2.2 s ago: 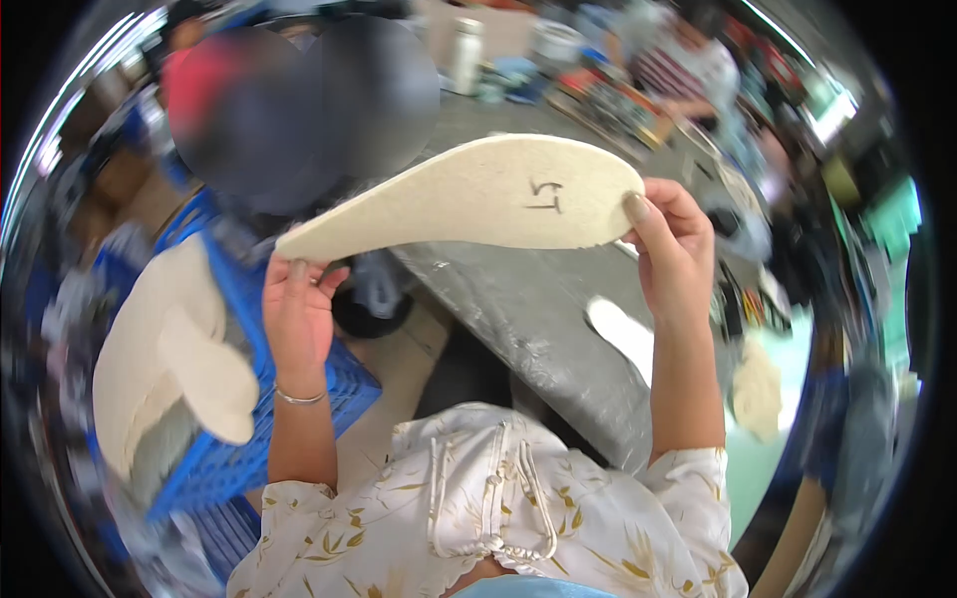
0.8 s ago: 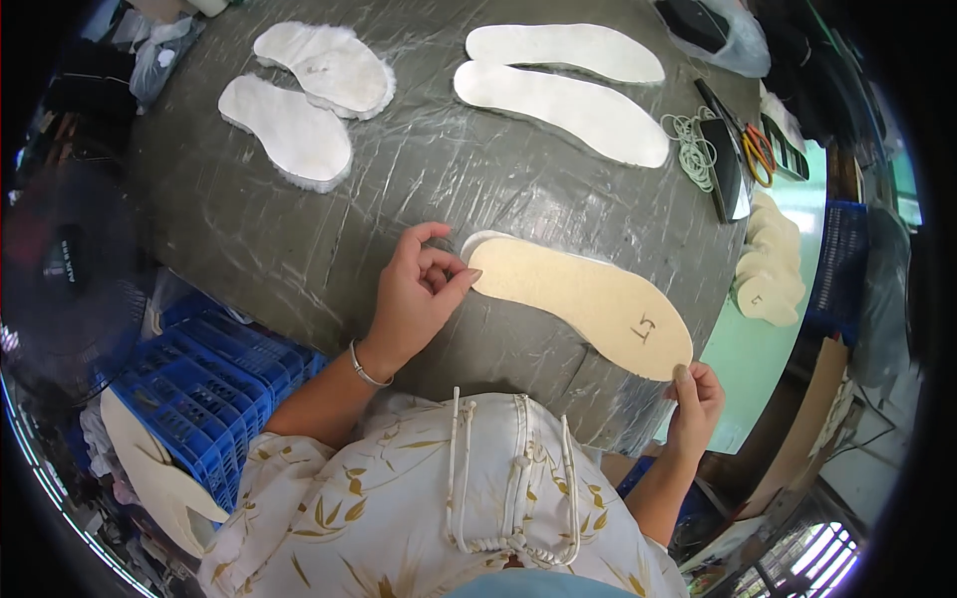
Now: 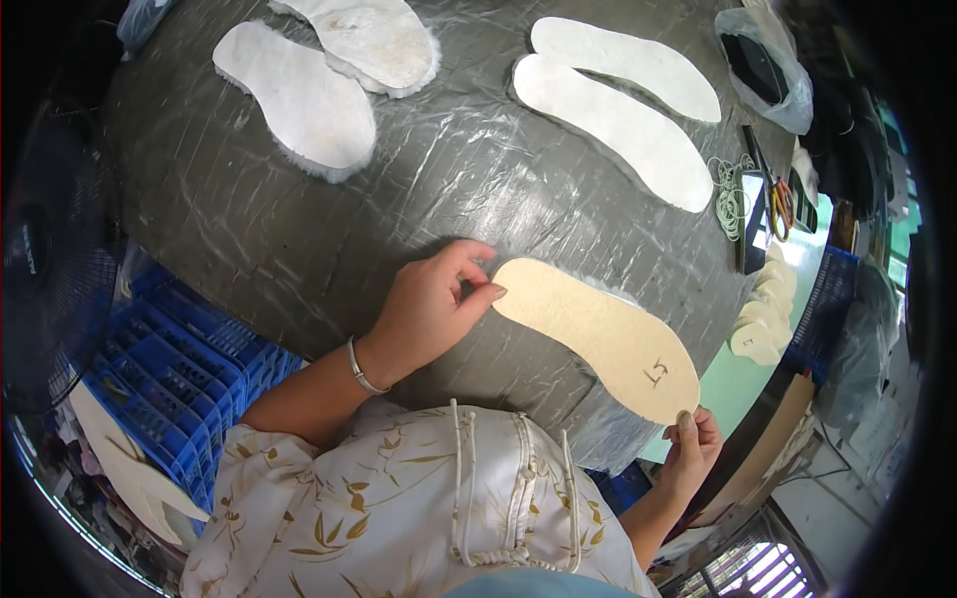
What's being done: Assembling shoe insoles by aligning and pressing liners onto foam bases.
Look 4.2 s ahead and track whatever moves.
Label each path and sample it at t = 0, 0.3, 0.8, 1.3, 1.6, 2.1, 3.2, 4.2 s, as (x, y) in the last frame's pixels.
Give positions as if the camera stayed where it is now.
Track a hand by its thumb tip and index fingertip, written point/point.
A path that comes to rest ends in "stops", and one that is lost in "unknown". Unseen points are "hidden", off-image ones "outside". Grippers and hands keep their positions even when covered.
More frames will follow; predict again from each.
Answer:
beige foam insole base marked 5T: (601, 329) (600, 333) (595, 335) (585, 335) (577, 335) (575, 336) (575, 329) (676, 386)
white fleece insole liner: (601, 287) (601, 287) (601, 287) (601, 287) (601, 287) (601, 287) (601, 287) (657, 384)
left hand: (491, 292)/(489, 257) (493, 294)/(492, 260) (484, 295)/(485, 268) (468, 301)/(471, 274) (461, 297)/(464, 273) (449, 294)/(452, 268) (462, 284)/(464, 255) (663, 399)/(684, 374)
right hand: (686, 415)/(683, 417) (685, 418)/(681, 419) (672, 421)/(670, 422) (663, 404)/(661, 402) (653, 398)/(649, 396) (644, 397)/(642, 396) (638, 382)/(636, 381) (682, 409)/(696, 396)

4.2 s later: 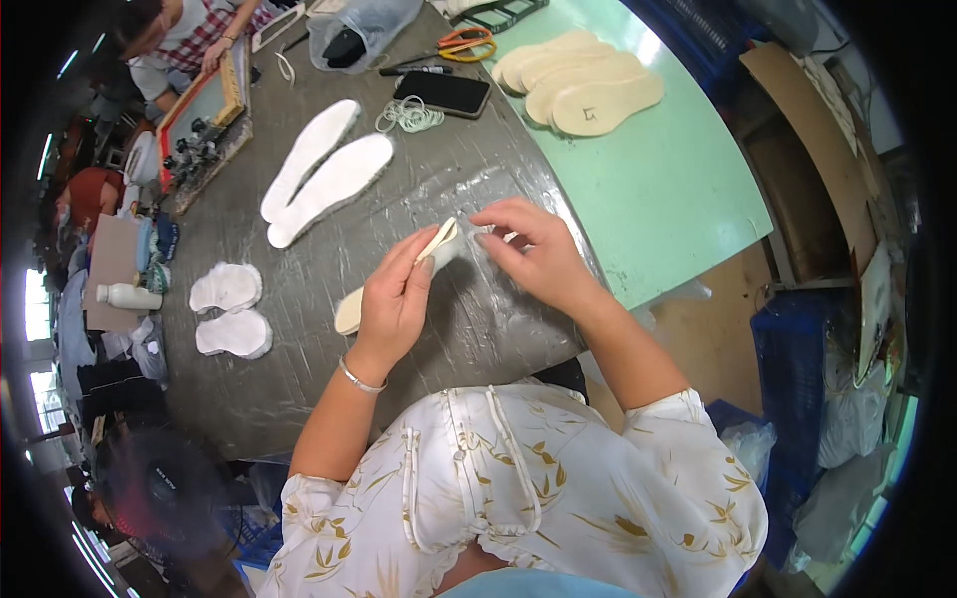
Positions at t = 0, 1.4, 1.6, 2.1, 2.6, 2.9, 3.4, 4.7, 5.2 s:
beige foam insole base marked 5T: (434, 245) (347, 255) (349, 256) (359, 251) (412, 270) (430, 276) (413, 271) (420, 260) (424, 291)
white fleece insole liner: (446, 257) (391, 302) (398, 304) (391, 290) (437, 286) (413, 245) (408, 255) (415, 247) (416, 270)
left hand: (430, 263)/(435, 232) (337, 280)/(353, 243) (348, 282)/(357, 244) (292, 263)/(301, 233) (343, 245)/(356, 228) (321, 250)/(332, 243) (325, 275)/(333, 265) (369, 277)/(366, 261) (361, 297)/(358, 282)
right hand: (487, 241)/(477, 222) (400, 272)/(385, 250) (387, 267)/(381, 251) (422, 278)/(406, 253) (428, 230)/(427, 231) (497, 224)/(478, 228) (503, 245)/(494, 237) (483, 241)/(477, 211) (488, 281)/(481, 268)

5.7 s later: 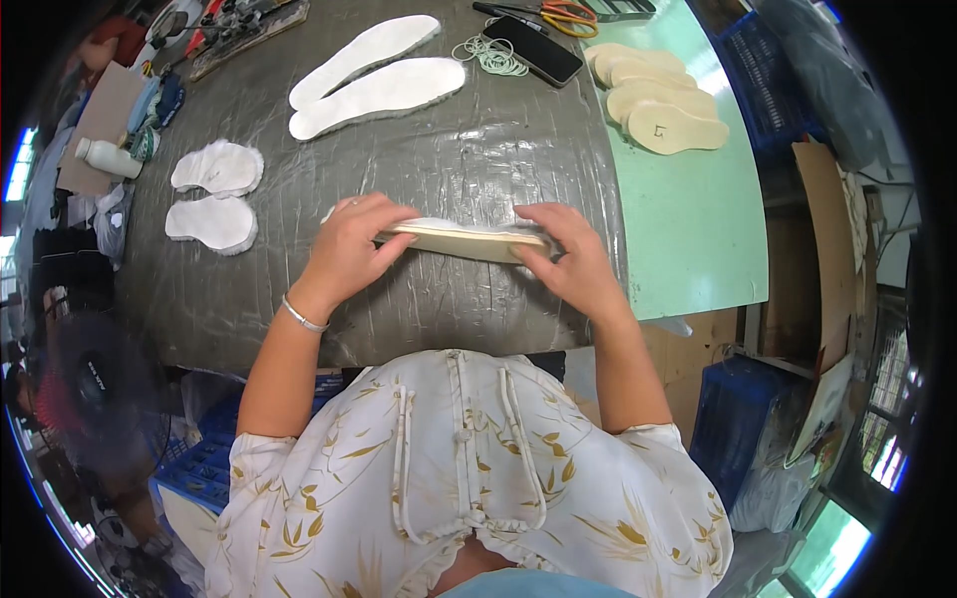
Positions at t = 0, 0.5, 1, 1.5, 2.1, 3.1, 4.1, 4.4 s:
beige foam insole base marked 5T: (456, 245) (440, 214) (452, 205) (454, 198) (476, 210) (370, 246) (463, 220) (477, 203)
white fleece insole liner: (453, 227) (446, 179) (421, 212) (422, 180) (475, 190) (362, 241) (459, 197) hidden
left hand: (408, 240)/(411, 218) (366, 211)/(323, 177) (467, 247)/(457, 194) (451, 230)/(458, 200) (413, 261)/(438, 209) (465, 238)/(460, 217) (397, 261)/(402, 245) (434, 260)/(438, 260)
right hand: (521, 252)/(523, 212) (491, 234)/(487, 222) (502, 229)/(488, 228) (488, 233)/(475, 231) (513, 211)/(525, 139) (503, 225)/(498, 210) (557, 205)/(551, 187) (535, 172)/(518, 168)

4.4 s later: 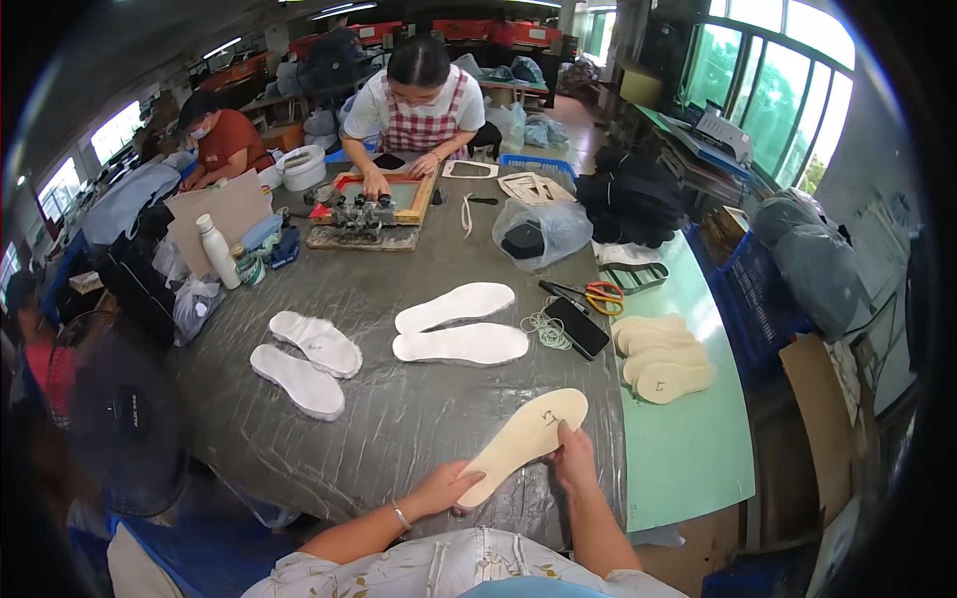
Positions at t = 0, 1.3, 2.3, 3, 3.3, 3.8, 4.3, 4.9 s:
beige foam insole base marked 5T: (520, 441) (493, 410) (669, 388) stops
white fleece insole liner: (461, 344) (461, 344) (461, 344) (463, 359) (498, 442) (509, 449) (501, 440) (501, 440)
left hand: (480, 477)/(481, 478) (458, 405)/(463, 388) (433, 449)/(432, 425) (391, 360)/(392, 363) (415, 434)/(415, 433) (371, 450)/(375, 445) (320, 533)/(299, 517) outside
right hand: (564, 422)/(552, 418) (515, 456)/(517, 436) (684, 385)/(685, 368) (536, 357)/(536, 365) (582, 436)/(580, 445) (591, 464)/(588, 473) (539, 448)/(534, 434) (441, 492)/(429, 477)

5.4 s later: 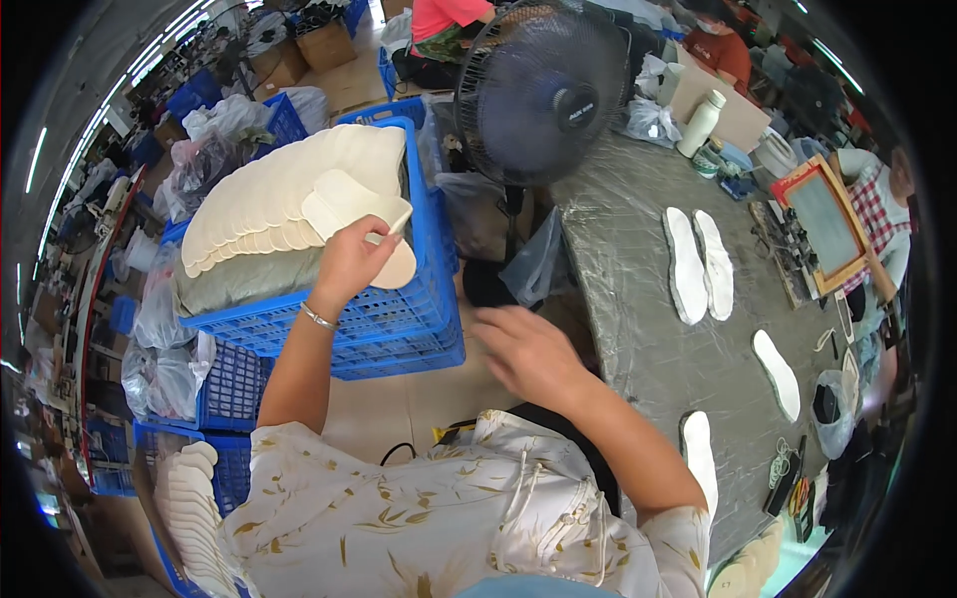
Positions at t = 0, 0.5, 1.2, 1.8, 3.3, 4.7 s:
beige foam insole base marked 5T: (356, 205) (308, 139) (311, 35) (546, 169) (703, 489) (697, 487)
plain beige foam insole base: (389, 262) (356, 236) (353, 224) (377, 236) stops
left hand: (397, 237)/(386, 234) (268, 115)/(263, 113) (220, 38)/(224, 37) (535, 116)/(554, 103) (684, 379)/(680, 379) (677, 378)/(675, 377)
right hand: (496, 360)/(484, 328) (413, 298)/(401, 285) (408, 295)/(401, 281) (600, 218)/(623, 187) (678, 547)/(670, 544) (675, 542)/(668, 540)

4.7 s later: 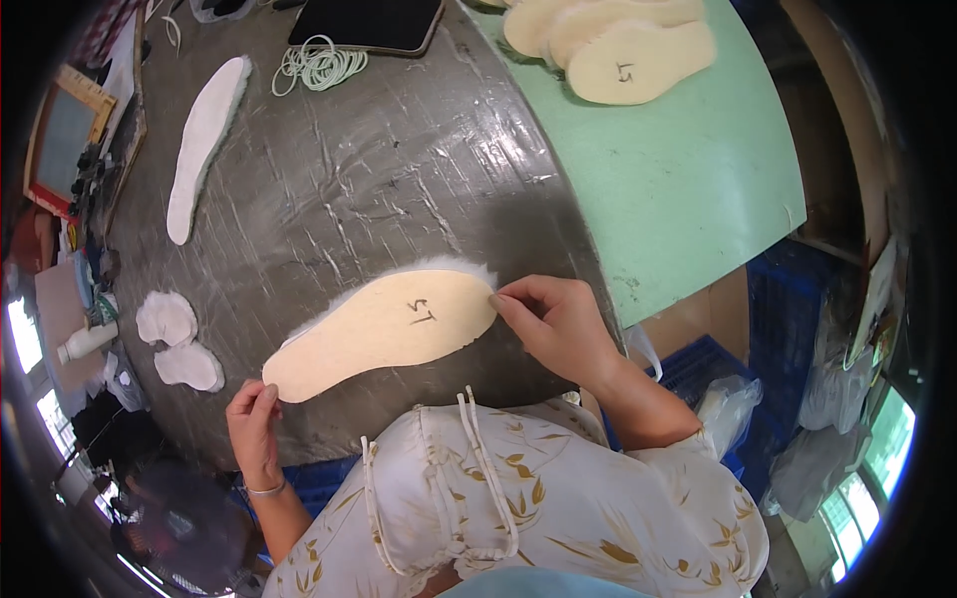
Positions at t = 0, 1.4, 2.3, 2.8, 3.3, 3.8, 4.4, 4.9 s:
white fleece insole liner: (404, 269) (404, 269) (325, 356) (310, 312) (320, 306) (297, 316) (209, 391) (219, 399)
beige foam insole base marked 5T: (381, 329) (383, 299) (352, 351) (354, 351) (363, 374) (348, 389) (267, 482) (271, 485)
left hand: (272, 390)/(274, 389) (294, 338)/(306, 334) (274, 363)/(272, 350) (312, 330)/(317, 318) (327, 309)/(316, 301) (288, 322)/(290, 314) (221, 472)/(204, 459) (238, 488)/(221, 484)
right hand: (500, 304)/(502, 299) (527, 253)/(539, 260) (297, 325)/(293, 309) (298, 325)/(291, 317) (314, 346)/(307, 333) (298, 356)/(290, 346) (254, 464)/(237, 447) (255, 455)/(243, 434)

